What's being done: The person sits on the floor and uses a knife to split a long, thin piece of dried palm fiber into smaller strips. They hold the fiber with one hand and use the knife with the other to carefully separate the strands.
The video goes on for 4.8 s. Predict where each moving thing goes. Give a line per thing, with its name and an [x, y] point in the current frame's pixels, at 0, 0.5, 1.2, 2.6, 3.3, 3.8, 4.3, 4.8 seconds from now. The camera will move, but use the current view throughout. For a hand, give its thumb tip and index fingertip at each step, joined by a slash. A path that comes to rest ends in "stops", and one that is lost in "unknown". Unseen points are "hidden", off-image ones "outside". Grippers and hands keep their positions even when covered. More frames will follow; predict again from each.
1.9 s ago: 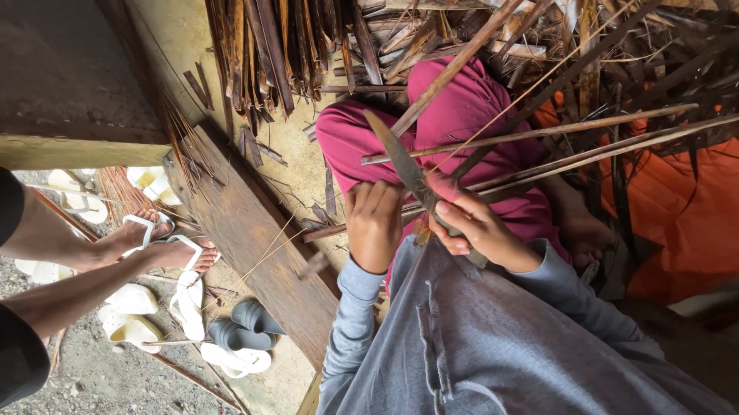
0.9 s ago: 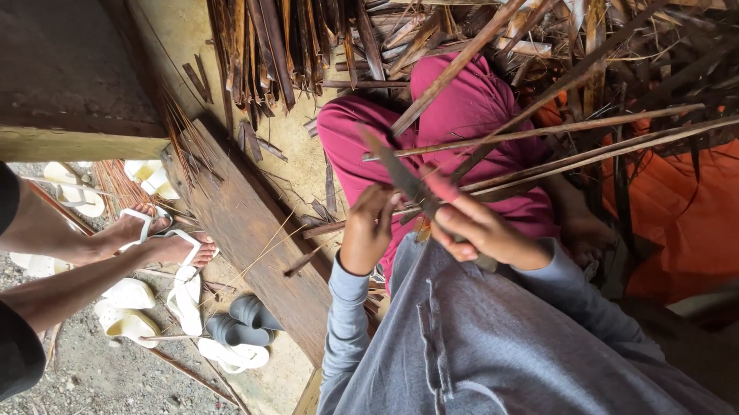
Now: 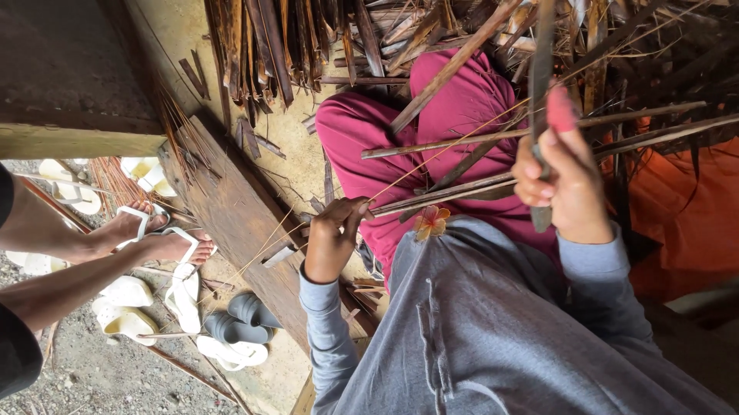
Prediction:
knife: [539, 113] [430, 175] [526, 117] [558, 118] [410, 194] [465, 144] [516, 120] [611, 106]
thin palm leaf midrib: [473, 134] [480, 121] [465, 140] [457, 145] [472, 135] [471, 124] [459, 148] [441, 165]
left hand: [368, 207]/[374, 205] [387, 195]/[394, 196] [348, 209]/[359, 200] [347, 214]/[349, 207] [388, 191]/[393, 192] [369, 200]/[375, 199] [339, 214]/[346, 216] [259, 238]/[262, 232]
right hand: [542, 140]/[543, 89] [449, 192]/[428, 164] [538, 147]/[532, 94] [556, 145]/[559, 90] [433, 208]/[413, 173] [480, 167]/[468, 125] [533, 146]/[523, 96] [614, 124]/[630, 70]

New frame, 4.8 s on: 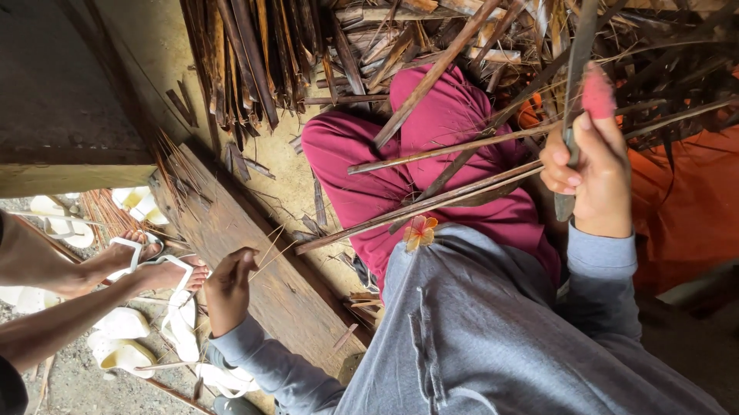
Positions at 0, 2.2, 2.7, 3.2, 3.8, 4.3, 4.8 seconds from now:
knife: [574, 106] [417, 174] [422, 173] [437, 136] [429, 148] [415, 177] [423, 174]
thin palm leaf midrib: [421, 173] [355, 91] [429, 153] [433, 148] [410, 170] [410, 180] [397, 190]
left hand: [251, 258]/[254, 252] [203, 143]/[188, 149] [308, 216]/[311, 218] [332, 220]/[335, 218] [403, 207]/[408, 213] [395, 198]/[409, 191] [374, 215]/[386, 205]
right hand: [578, 123]/[587, 72] [448, 200]/[432, 140] [440, 190]/[420, 166] [450, 148]/[440, 118] [444, 163]/[430, 136] [436, 198]/[419, 149] [449, 185]/[430, 168]

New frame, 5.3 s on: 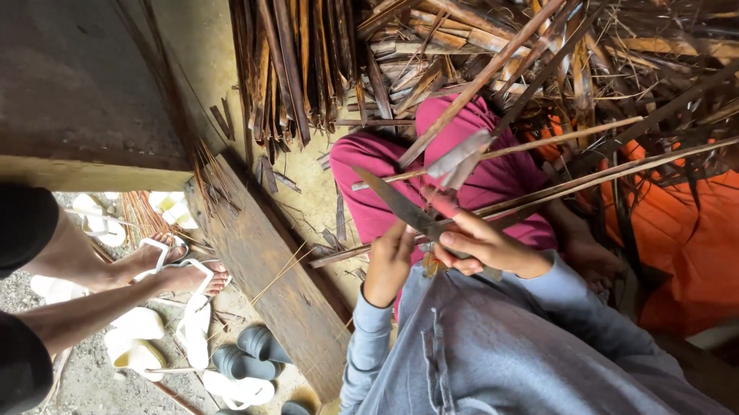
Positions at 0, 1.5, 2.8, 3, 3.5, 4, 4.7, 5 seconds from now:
knife: [424, 224] [482, 156] [530, 138] [533, 143] [535, 142] [450, 206] [525, 151] [523, 149]
thin palm leaf midrib: [425, 213] [437, 200] [486, 211] [469, 198] [404, 185] [443, 207] [307, 255] hidden
left hand: [413, 222]/[424, 227] [408, 230]/[416, 240] [454, 254]/[455, 251] [418, 226]/[397, 211] [415, 206]/[413, 189] [434, 219]/[438, 201] [265, 270]/[274, 255] [297, 172]/[288, 158]
right hand: [448, 237]/[430, 193] [503, 182]/[484, 137] [519, 167]/[531, 126] [518, 172]/[516, 141] [529, 175]/[536, 133] [462, 224]/[452, 190] [524, 171]/[522, 157] [521, 168]/[521, 155]

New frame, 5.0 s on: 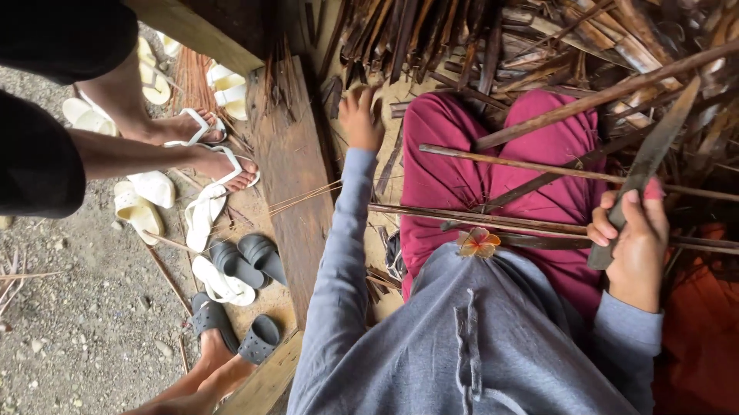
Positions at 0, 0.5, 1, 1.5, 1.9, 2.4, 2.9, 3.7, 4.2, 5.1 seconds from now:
knife: [641, 175] [605, 185] [540, 186] [513, 176] [518, 192] [516, 196] [509, 216] [573, 175] [561, 183] [646, 182]
long dried palm leaf: hidden outside outside [673, 171] [684, 144] [667, 151] [616, 131] [590, 160] [618, 154] [612, 172]
left hand: [374, 104]/[372, 86] [424, 53]/[428, 58] [451, 72]/[455, 73] [485, 186]/[489, 160] [504, 194]/[510, 196] [500, 199]/[501, 210] [488, 212]/[481, 219] [459, 216]/[458, 229] [461, 200]/[463, 212] [396, 206]/[386, 221]
right hand: [627, 193]/[634, 181] [596, 206]/[599, 181] [540, 206]/[545, 175] [521, 211]/[513, 173] [529, 222]/[518, 176] [538, 229]/[513, 209] [538, 246]/[506, 232] [578, 209]/[569, 180] [568, 208]/[566, 180] [641, 208]/[660, 171]

